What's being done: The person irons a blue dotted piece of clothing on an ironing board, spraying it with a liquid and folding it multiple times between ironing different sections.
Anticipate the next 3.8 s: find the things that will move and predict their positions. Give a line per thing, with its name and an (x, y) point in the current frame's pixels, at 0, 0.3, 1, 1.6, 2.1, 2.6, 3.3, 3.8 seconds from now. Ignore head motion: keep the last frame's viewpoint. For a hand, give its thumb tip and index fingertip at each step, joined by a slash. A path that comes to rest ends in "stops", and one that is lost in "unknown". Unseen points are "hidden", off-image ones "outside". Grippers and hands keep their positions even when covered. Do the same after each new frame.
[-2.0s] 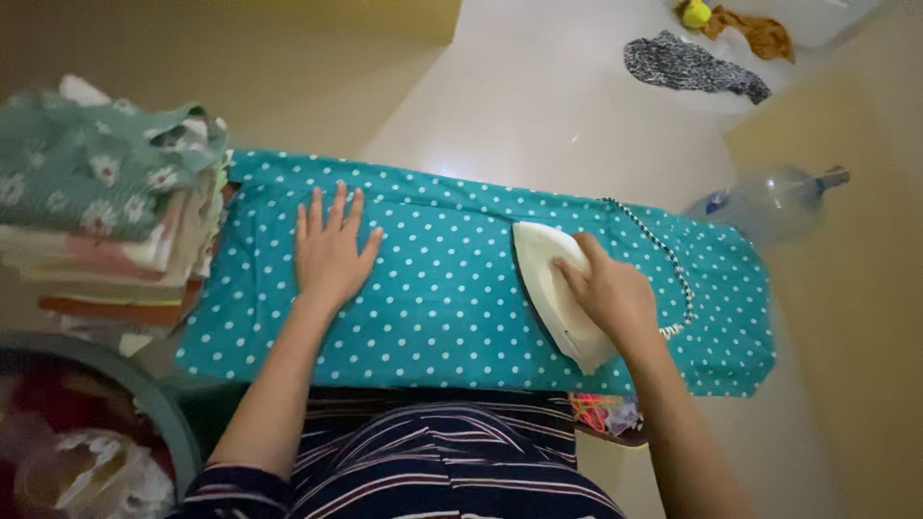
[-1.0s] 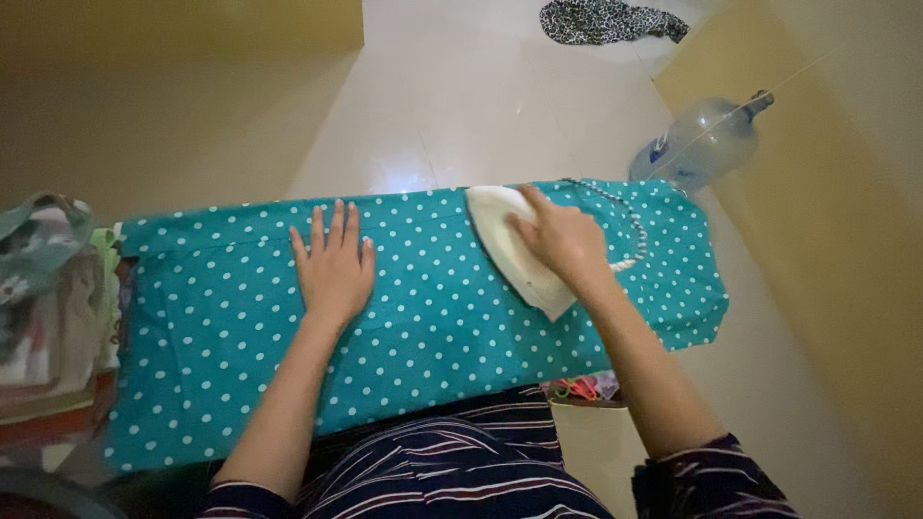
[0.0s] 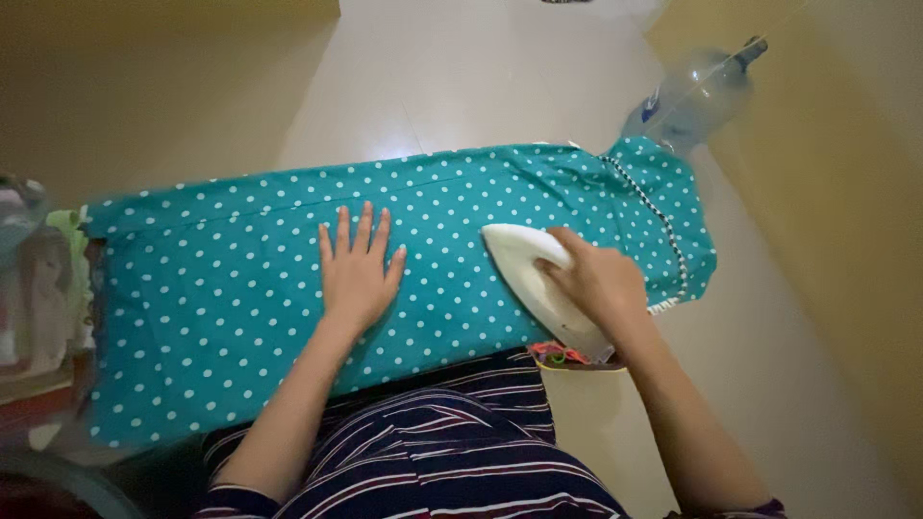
white clothes iron: (547, 290) (553, 298) (450, 342) (385, 350) (444, 338) (468, 249) (539, 231) (477, 212)
left hand: (401, 253)/(384, 213) (372, 275)/(354, 235) (309, 320)/(290, 281) (239, 348)/(223, 311) (242, 340)/(224, 303) (366, 216)/(350, 175) (366, 221)/(352, 182) (362, 224)/(345, 183)
right hand: (537, 265)/(548, 235) (544, 282)/(554, 249) (455, 377)/(428, 339) (374, 397)/(354, 353) (439, 339)/(426, 298) (455, 215)/(471, 189) (531, 197)/(549, 176) (455, 178)/(470, 153)

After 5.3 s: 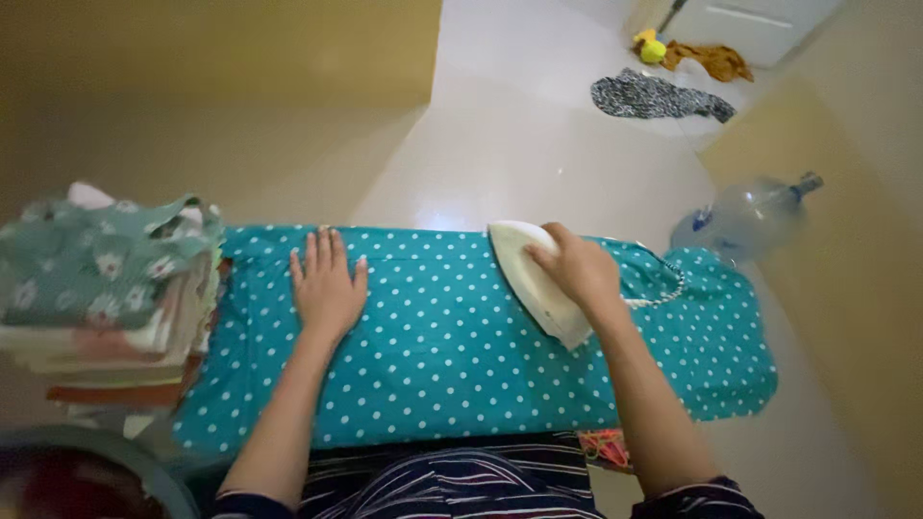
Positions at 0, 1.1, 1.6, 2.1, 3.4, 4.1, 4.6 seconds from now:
white clothes iron: (538, 281) (693, 278) (634, 270) (532, 284) (578, 314) (547, 307) (554, 322)
blue polka-dot garment: (461, 336) (455, 338) (424, 337) stops
left hand: (361, 264)/(330, 233) (484, 330)/(483, 284) (417, 313)/(417, 271) (459, 268)/(444, 236) (430, 273)/(422, 239) (425, 264)/(416, 236) (434, 272)/(418, 237)
right hand: (527, 249)/(542, 231) (694, 259)/(719, 243) (627, 250)/(650, 235) (516, 259)/(537, 246) (568, 289)/(592, 274) (544, 285)/(566, 268) (531, 297)/(564, 287)

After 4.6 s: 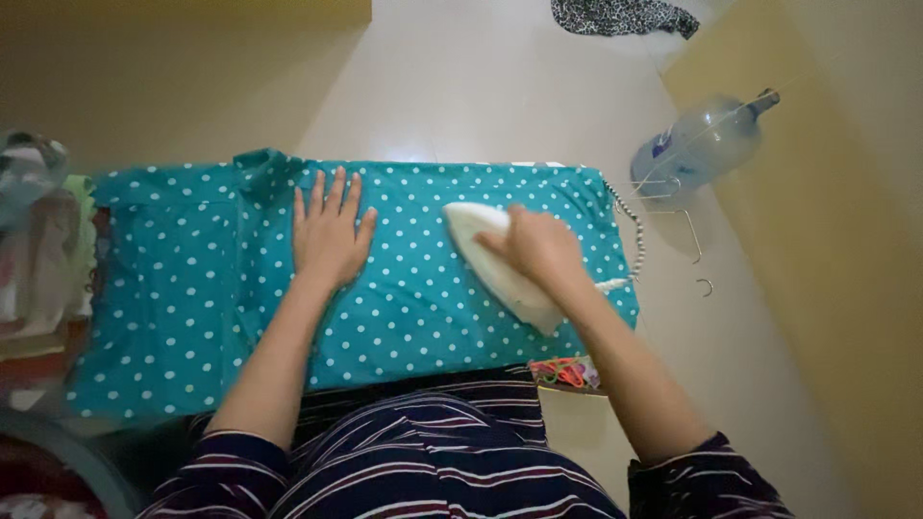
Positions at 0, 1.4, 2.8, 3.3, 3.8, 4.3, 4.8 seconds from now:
white clothes iron: (502, 265) (567, 266) (534, 271) (521, 295) (450, 307) (464, 324) (414, 312)
left hand: (373, 213)/(354, 174) (374, 220)/(356, 180) (344, 216)/(332, 177) (358, 262)/(344, 229) (346, 310)/(325, 270) (339, 312)/(319, 269) (274, 307)/(268, 266)
right hand: (478, 239)/(513, 228) (545, 234)/(582, 229) (514, 239)/(551, 229) (495, 270)/(534, 257) (418, 315)/(428, 274) (453, 362)/(441, 324) (376, 321)/(404, 288)

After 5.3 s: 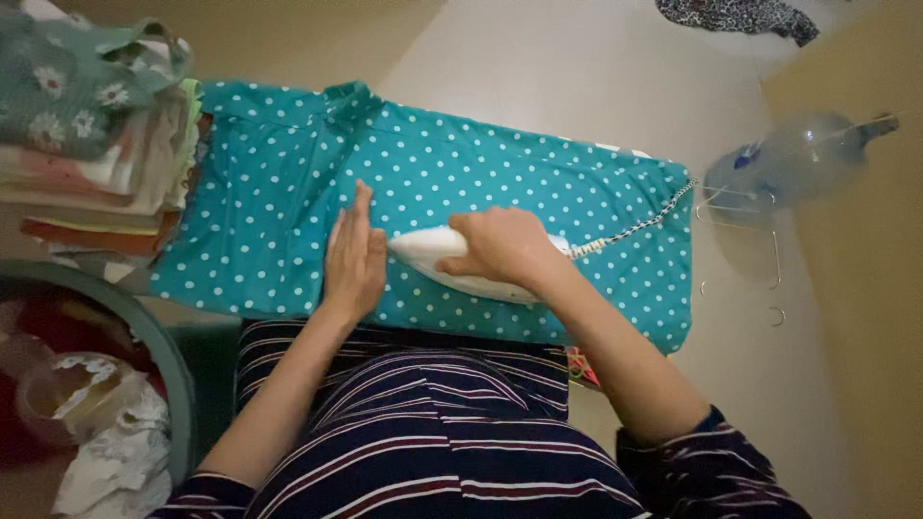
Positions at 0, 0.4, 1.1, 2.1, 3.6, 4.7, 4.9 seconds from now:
white clothes iron: (476, 264) (527, 286) (651, 262) (676, 197) (687, 302) (744, 258) (741, 260)
left hand: (377, 231)/(359, 188) (412, 237)/(399, 198) (434, 234)/(418, 188) (531, 210)/(532, 164) (513, 207)/(516, 161) (577, 275)/(593, 232) (580, 274)/(598, 231)
right hand: (440, 267)/(458, 238) (504, 312)/(516, 281) (619, 252)/(654, 231) (645, 180)/(682, 174) (655, 284)/(689, 271) (736, 225)/(750, 234) (736, 223)/(752, 230)

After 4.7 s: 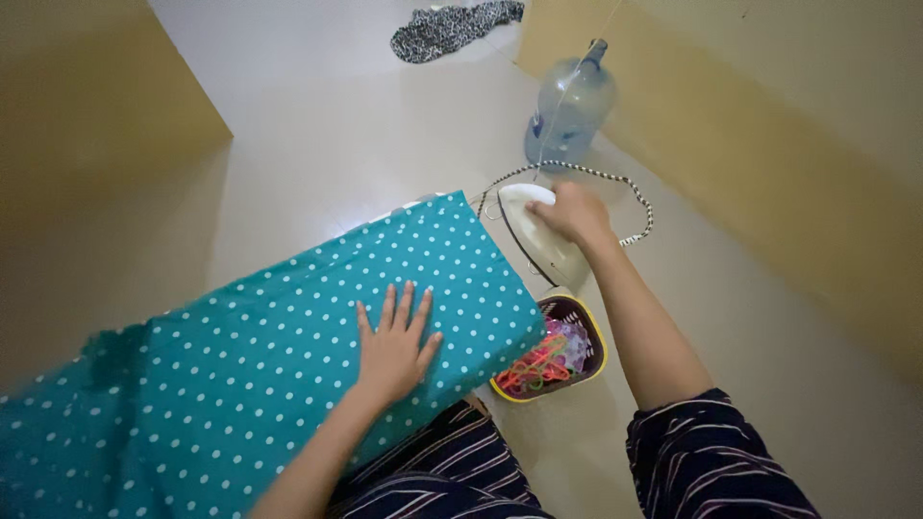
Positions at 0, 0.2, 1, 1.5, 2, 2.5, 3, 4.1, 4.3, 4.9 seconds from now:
white clothes iron: (545, 235) (542, 239) (561, 249) stops
blue polka-dot garment: (281, 375) (281, 375) (269, 395) (270, 390) (202, 405) (171, 407) (281, 360) (292, 357) (296, 365) (289, 369)
left hand: (437, 336)/(425, 292) (437, 334)/(426, 290) (392, 369)/(388, 329) (296, 409)/(265, 371) outside/(72, 493) (119, 370)/(194, 325) (152, 402)/(215, 355) outside/(87, 518) outside/(69, 512) outside
right hand: (529, 208)/(549, 205) (527, 209)/(546, 202) (527, 322)/(542, 314) (504, 263)/(504, 248) outside/(33, 502) (232, 505)/(211, 446) (406, 317)/(417, 278) (312, 492)/(314, 440) (315, 489)/(312, 439) (342, 504)/(333, 473)

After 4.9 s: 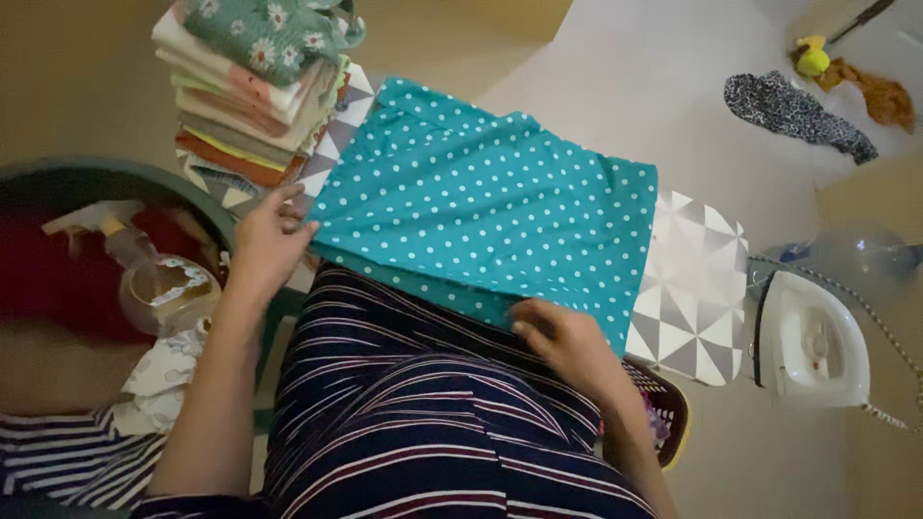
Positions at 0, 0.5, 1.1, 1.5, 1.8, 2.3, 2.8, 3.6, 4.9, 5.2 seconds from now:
blue polka-dot garment: (487, 216) (479, 209) (488, 205) (565, 118) (594, 109) (528, 216) (534, 228) (528, 228) (520, 235) (521, 238)
left hand: (315, 229)/(300, 190) (303, 231)/(289, 203) (315, 232)/(297, 221) outside (381, 37)/(380, 30) (359, 242)/(362, 240) (429, 182)/(420, 161) (480, 232)/(491, 218) (410, 154)/(405, 127) (439, 130)/(436, 112)
right hand: (514, 332)/(513, 308) (588, 342)/(600, 310) (625, 338)/(630, 322) (839, 137)/(802, 124) (772, 258)/(762, 236) (676, 334)/(665, 335) (635, 277)/(642, 256) (531, 156)/(543, 139) (485, 139)/(511, 139) (486, 121)/(486, 115)

